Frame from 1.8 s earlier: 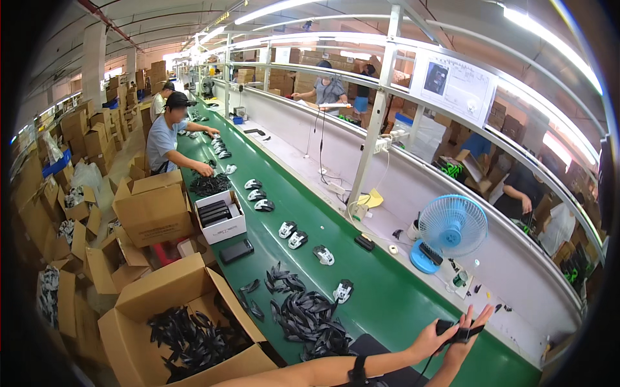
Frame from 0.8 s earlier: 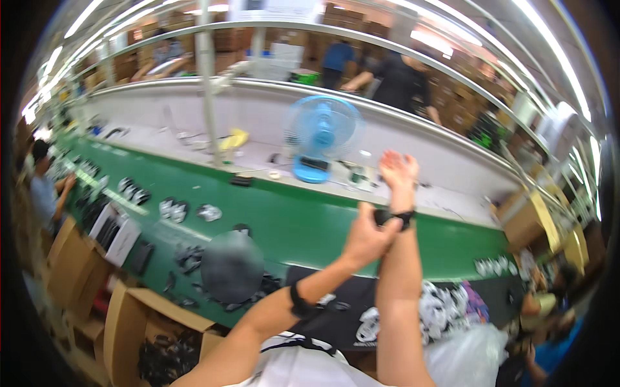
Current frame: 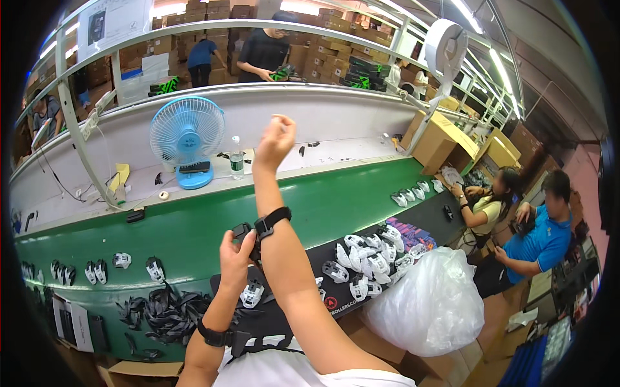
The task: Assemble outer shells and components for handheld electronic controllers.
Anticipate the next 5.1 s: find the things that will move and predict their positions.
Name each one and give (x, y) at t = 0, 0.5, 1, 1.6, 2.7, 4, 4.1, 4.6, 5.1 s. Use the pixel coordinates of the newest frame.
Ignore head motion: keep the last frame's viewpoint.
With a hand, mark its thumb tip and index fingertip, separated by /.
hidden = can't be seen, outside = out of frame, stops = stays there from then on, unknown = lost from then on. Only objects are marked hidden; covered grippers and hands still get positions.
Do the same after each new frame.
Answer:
small black rectangular device: (136, 216) (136, 216) (136, 216) (136, 216) (136, 216) (124, 220) (129, 222) (167, 214) (236, 231)
left hand: (253, 234)/(248, 233) (263, 250)/(263, 244) (280, 270)/(269, 274) (294, 303)/(285, 325) (253, 275)/(274, 297) (143, 224)/(134, 213) (141, 236)/(135, 221) (169, 230)/(164, 223) (233, 251)/(242, 242)
right hand: (272, 119)/(271, 120) (270, 141)/(267, 144) (241, 204)/(238, 206) (224, 257)/(222, 261) (249, 329)/(241, 325) (254, 274)/(256, 286) (252, 273)/(252, 283) (245, 254)/(244, 255) (233, 244)/(234, 222)

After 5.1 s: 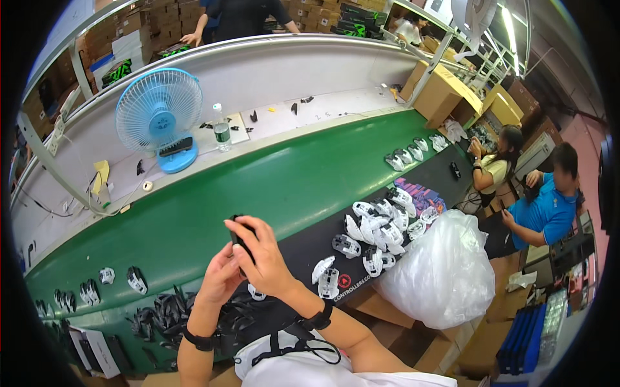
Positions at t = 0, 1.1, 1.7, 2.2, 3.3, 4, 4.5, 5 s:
small black rectangular device: (239, 237) (224, 201) (253, 144) (258, 135) stops
pink plastic stool: hidden hidden hidden outside (353, 383) outside stops
left hand: (238, 255)/(245, 237) (213, 334)/(218, 328) (251, 364)/(253, 363) (247, 359)/(249, 357) (362, 376)/(364, 372) outside outside outside
right hand: (237, 250)/(233, 221) (270, 203)/(265, 170) (273, 142)/(281, 127) (289, 146)/(292, 134) outside outside/(249, 385) (202, 384)/(189, 365) outside

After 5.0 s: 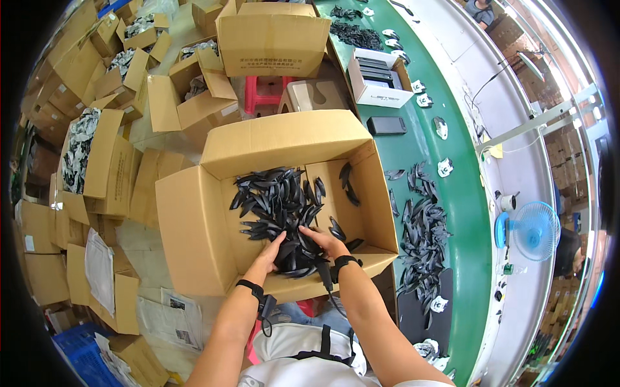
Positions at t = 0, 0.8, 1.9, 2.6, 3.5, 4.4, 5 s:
pink plastic stool: (260, 334) (260, 334) (260, 334) (260, 334) (260, 334) (297, 303) (291, 308)
bunch of black plastic side panels: (295, 253) (316, 204) (421, 290) stops
left hand: (287, 232)/(281, 239) (311, 190)/(320, 200) (433, 278)/(419, 281) (421, 287)/(406, 277) (330, 300)/(325, 300) (273, 312)/(273, 303) (284, 307)/(284, 295)
right hand: (301, 229)/(313, 227) (327, 190)/(348, 170) (428, 291)/(446, 276) (431, 316)/(431, 312) (378, 330)/(375, 327) (333, 248)/(334, 247) (299, 278)/(300, 277)

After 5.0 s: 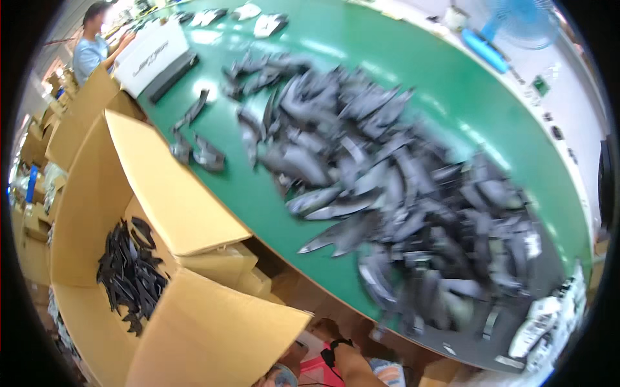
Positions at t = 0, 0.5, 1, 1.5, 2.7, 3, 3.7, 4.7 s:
pink plastic stool: (315, 371) (323, 386) (323, 386) (323, 386) hidden hidden hidden hidden
white and grey mouse-shaped shell: (531, 244) (531, 244) (531, 244) (531, 244) (531, 244) (531, 244) (531, 244) (515, 237)
left hand: (287, 385)/(277, 371) (310, 362)/(314, 350) outside outside (231, 341)/(228, 343) (250, 340)/(245, 341) (307, 333)/(306, 321) (383, 356)/(385, 343)
right hand: (303, 329)/(307, 325) (476, 357)/(473, 355) (522, 343)/(525, 327) (433, 385)/(432, 383) (372, 294)/(368, 300) (383, 293)/(381, 297) (383, 320)/(386, 307) (522, 250)/(522, 217)

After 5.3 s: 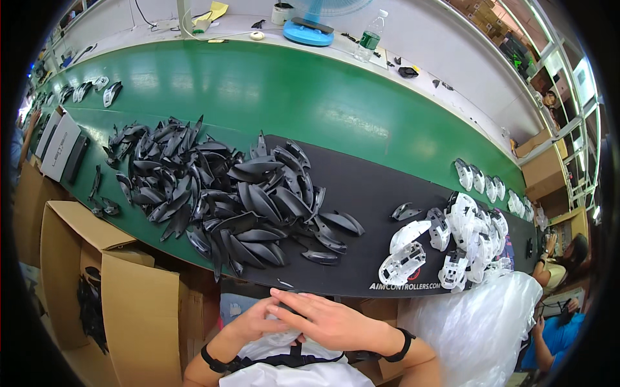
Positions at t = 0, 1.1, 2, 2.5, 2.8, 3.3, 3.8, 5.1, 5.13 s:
white and grey mouse-shaped shell: hidden (288, 296) (299, 306) (288, 300) (283, 303) (293, 308) (299, 310) (285, 304) (284, 305)
curved black plastic side panel: hidden (318, 275) (327, 303) (307, 308) (321, 311) (312, 309) (316, 310) (300, 301) (299, 302)
left hand: (286, 331)/(297, 299) (290, 313)/(287, 279) (306, 320)/(297, 287) (294, 305)/(282, 290) (286, 304)/(278, 290) (297, 311)/(286, 293) (303, 316)/(294, 297) (265, 284)/(281, 284) (264, 284)/(280, 284)
right hand: (303, 329)/(276, 312) (314, 284)/(310, 265) (328, 296)/(328, 281) (310, 308)/(316, 300) (323, 294)/(322, 289) (316, 290)/(311, 286) (323, 293)/(311, 292) (302, 311)/(294, 289) (301, 317)/(293, 289)

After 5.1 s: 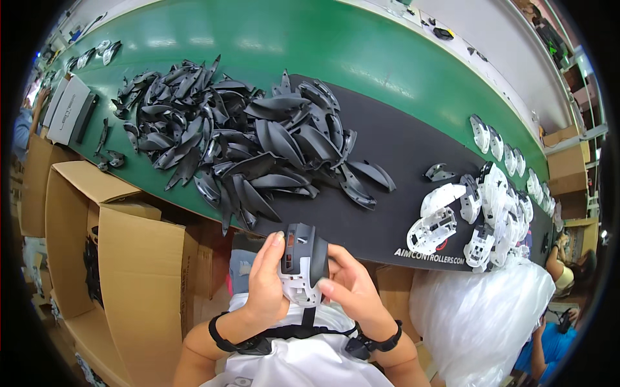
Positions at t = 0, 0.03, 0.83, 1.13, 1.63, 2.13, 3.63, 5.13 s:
white and grey mouse-shaped shell: (301, 263) (300, 264) (318, 245) (403, 119) (391, 83) stops
curved black plastic side panel: (319, 261) (317, 262) (336, 242) (430, 118) (402, 83) stops
white and grey mouse-shaped shell: (431, 230) (431, 230) (431, 230) (431, 230) (431, 230) (431, 230) (312, 256) (341, 275)
curved black plastic side panel: (440, 173) (440, 173) (440, 173) (440, 173) (440, 173) (440, 173) (386, 230) (361, 273)
left hand: (281, 238)/(299, 239) (280, 238)/(298, 239) (282, 205)/(319, 212) (303, 225)/(319, 216) (322, 254)/(326, 254) (355, 263)/(359, 261) (298, 255)/(310, 226) (328, 269)/(329, 263)
right hand: (320, 273)/(314, 246) (318, 280)/(312, 246) (331, 304)/(330, 223) (410, 165)/(413, 95) (412, 103)/(418, 93) (439, 225)/(431, 192) (387, 240)/(390, 229) (366, 244)/(353, 267)

